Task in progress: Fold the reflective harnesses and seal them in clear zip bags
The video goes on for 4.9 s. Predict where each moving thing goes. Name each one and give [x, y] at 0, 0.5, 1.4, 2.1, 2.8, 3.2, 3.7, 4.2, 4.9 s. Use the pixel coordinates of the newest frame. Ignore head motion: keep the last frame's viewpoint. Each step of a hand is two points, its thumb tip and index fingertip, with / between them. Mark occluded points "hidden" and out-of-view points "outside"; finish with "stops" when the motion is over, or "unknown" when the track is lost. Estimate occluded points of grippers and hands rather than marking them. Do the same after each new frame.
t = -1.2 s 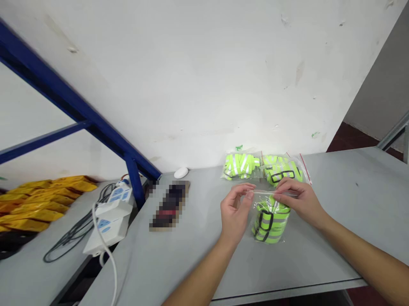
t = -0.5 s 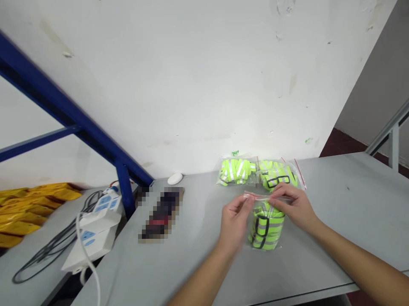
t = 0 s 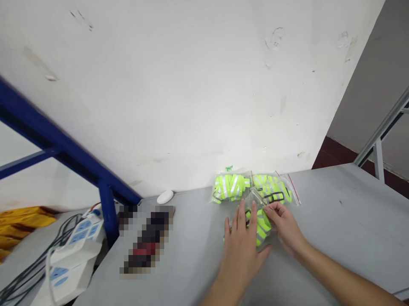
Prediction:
clear zip bag with folded neon reflective harness: [257, 224] [232, 193] [243, 178] [246, 181] stops
left hand: [261, 239]/[254, 203] [222, 206]/[238, 177] [259, 190]/[257, 170] [274, 244]/[270, 226] [278, 276]/[270, 245] [268, 263]/[276, 260] [248, 244]/[252, 239] [246, 243]/[252, 239] [250, 260]/[258, 257]
right hand: [264, 206]/[267, 214] [277, 199]/[267, 187] [284, 200]/[282, 180] [292, 248]/[283, 225] [289, 248]/[288, 225] [290, 246]/[290, 225] [290, 248]/[289, 225] [289, 249]/[288, 226] [263, 195]/[257, 178]

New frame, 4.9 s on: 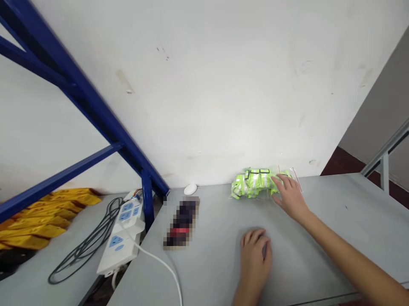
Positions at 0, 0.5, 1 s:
clear zip bag with folded neon reflective harness: [261, 181] [270, 189] [289, 243]
left hand: [267, 245]/[273, 243] [260, 237]/[262, 228] [286, 239]/[281, 224]
right hand: [278, 194]/[273, 179] [280, 196]/[270, 181] [287, 263]/[282, 225]

